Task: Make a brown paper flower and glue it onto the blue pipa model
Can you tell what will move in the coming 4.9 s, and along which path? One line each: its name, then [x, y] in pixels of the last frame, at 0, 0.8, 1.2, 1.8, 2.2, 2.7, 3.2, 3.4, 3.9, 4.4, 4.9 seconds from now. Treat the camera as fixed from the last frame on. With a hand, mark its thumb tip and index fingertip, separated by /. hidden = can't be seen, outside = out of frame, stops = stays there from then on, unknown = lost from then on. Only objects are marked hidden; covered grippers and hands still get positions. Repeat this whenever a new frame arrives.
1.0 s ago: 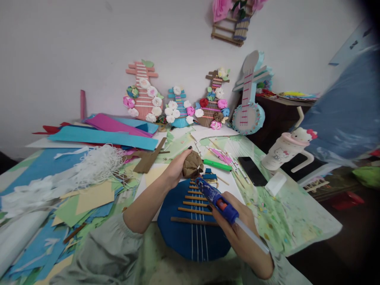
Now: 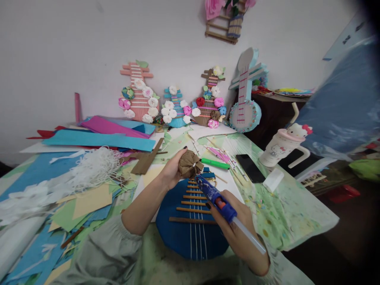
brown paper flower: [190, 165] [192, 166] [192, 166] [189, 166] [189, 166] [184, 166] [176, 177] [177, 174] [181, 175] [182, 179] [182, 180]
blue hot glue gun: [217, 199] [213, 202] [216, 201] [228, 197] [231, 198] [246, 196] [267, 184] [271, 187] stops
left hand: [188, 149]/[199, 158] [192, 150]/[198, 158] [191, 150]/[198, 157] [190, 149]/[201, 158] [189, 149]/[201, 157] [187, 151]/[195, 160] [183, 167]/[179, 175] [186, 170]/[179, 178] [189, 173]/[181, 174] [189, 181]/[186, 174] [190, 182]/[189, 175]
right hand: [213, 205]/[214, 208] [209, 206]/[208, 207] [211, 207]/[212, 209] [220, 204]/[219, 202] [221, 205]/[219, 203] [234, 202]/[232, 198] [257, 187]/[252, 190] [260, 190]/[254, 192] stops

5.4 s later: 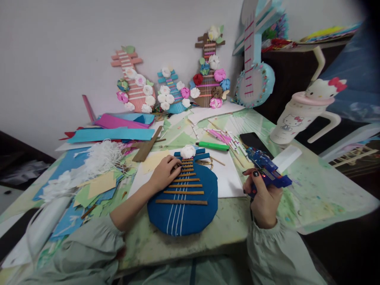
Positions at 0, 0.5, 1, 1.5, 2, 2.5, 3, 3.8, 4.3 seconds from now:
brown paper flower: [174, 167] [172, 168] [171, 168] [172, 168] [172, 169] [172, 169] [165, 163] [166, 175] [167, 181]
blue hot glue gun: [267, 169] [268, 169] [267, 170] [268, 170] [269, 169] [265, 170] [291, 187] [265, 197] [265, 197]
dark blue pipa model: [183, 195] [183, 195] [183, 195] [183, 195] [188, 198] [189, 198] [184, 187] [167, 183] [167, 180]
left hand: [181, 167]/[183, 165] [169, 162]/[172, 153] [170, 164]/[170, 163] [175, 167]/[176, 163] [168, 174]/[172, 171] [173, 183]/[176, 181] [167, 176]/[167, 167] [157, 188]/[160, 179] [155, 195]/[160, 183]
right hand: [254, 171]/[250, 174] [255, 172]/[251, 174] [254, 172]/[251, 174] [255, 172]/[250, 175] [254, 172]/[251, 174] [258, 179]/[263, 172] [284, 191]/[298, 187] [164, 189]/[155, 162] [171, 194]/[159, 171]

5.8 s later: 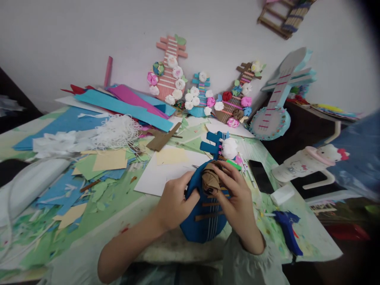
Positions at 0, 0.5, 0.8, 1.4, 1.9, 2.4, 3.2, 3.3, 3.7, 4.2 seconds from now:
brown paper flower: [213, 179] [211, 177] [210, 178] [204, 179] [186, 184] [196, 181] [190, 177] [191, 177] [195, 181] [196, 184]
dark blue pipa model: [206, 200] [207, 204] [206, 203] [206, 209] [203, 210] [207, 211] stops
left hand: [197, 188]/[203, 179] [198, 188]/[202, 181] [196, 187]/[201, 181] [191, 187]/[201, 181] [186, 191]/[188, 179] [188, 189]/[190, 170] [188, 176]/[186, 170] [188, 175]/[186, 170] [194, 178]/[189, 170] [194, 184]/[193, 174]
right hand: [216, 186]/[211, 167] [216, 182]/[209, 165] [216, 184]/[208, 165] [209, 178]/[199, 167] [194, 184]/[184, 174] [212, 188]/[201, 174] [218, 184]/[214, 185] [217, 185]/[213, 185] [210, 190]/[207, 179] [212, 192]/[205, 181]

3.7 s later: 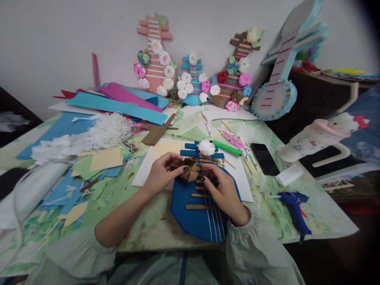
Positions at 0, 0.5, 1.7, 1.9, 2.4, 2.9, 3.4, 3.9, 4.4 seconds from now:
brown paper flower: [189, 170] [190, 174] [187, 177] [187, 176] [185, 181] [181, 186] [171, 209] [167, 224] [166, 222]
dark blue pipa model: [204, 198] [204, 198] [204, 198] [204, 198] [204, 203] [207, 187] [208, 187] [204, 196] [204, 194]
left hand: [187, 168]/[182, 160] [189, 174]/[187, 163] [185, 171]/[189, 166] [183, 172]/[191, 171] [182, 175]/[189, 176] [177, 177]/[182, 168] [166, 201]/[169, 185] [160, 223]/[161, 203] [161, 218]/[159, 204]
right hand: [205, 178]/[201, 167] [207, 180]/[199, 169] [198, 184]/[187, 178] [198, 185]/[188, 179] [203, 194]/[194, 179] [205, 212]/[196, 197] [179, 234]/[176, 213] [179, 244]/[179, 221] [178, 240]/[179, 215]

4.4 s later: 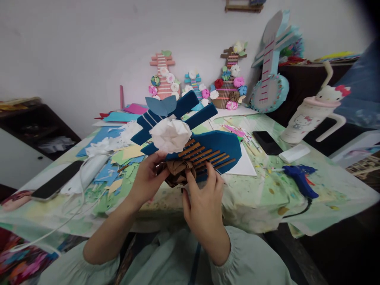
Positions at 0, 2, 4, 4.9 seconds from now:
brown paper flower: [179, 173] [171, 183] [180, 183] [175, 159]
dark blue pipa model: [204, 151] [197, 164] [209, 161] [195, 147]
right hand: [189, 190]/[188, 169] [182, 205]/[181, 185] [211, 198]/[208, 185] [215, 195]/[212, 181]

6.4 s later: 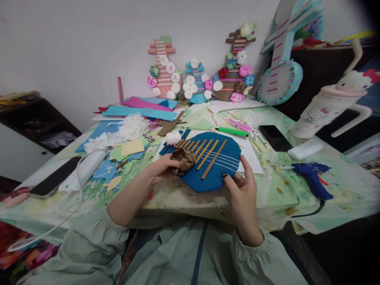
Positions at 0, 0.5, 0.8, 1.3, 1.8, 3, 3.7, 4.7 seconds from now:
brown paper flower: [183, 161] [182, 165] [183, 164] [185, 157] [185, 157] [191, 152] [189, 153] [183, 125]
dark blue pipa model: [205, 158] [205, 159] [207, 158] [210, 150] [208, 149] [214, 145] [215, 145] [204, 127]
left hand: [187, 167]/[190, 157] [188, 171]/[189, 161] [188, 170]/[189, 156] [190, 162]/[187, 142] [191, 161]/[185, 144] [197, 147]/[193, 139] [183, 155]/[187, 145] [187, 142]/[184, 128]
right hand: [225, 173]/[241, 155] [221, 178]/[240, 158] [221, 179]/[242, 163] [222, 177]/[239, 164] [222, 177]/[240, 164] [224, 174]/[244, 165] [225, 176]/[246, 165] [211, 157]/[224, 153]

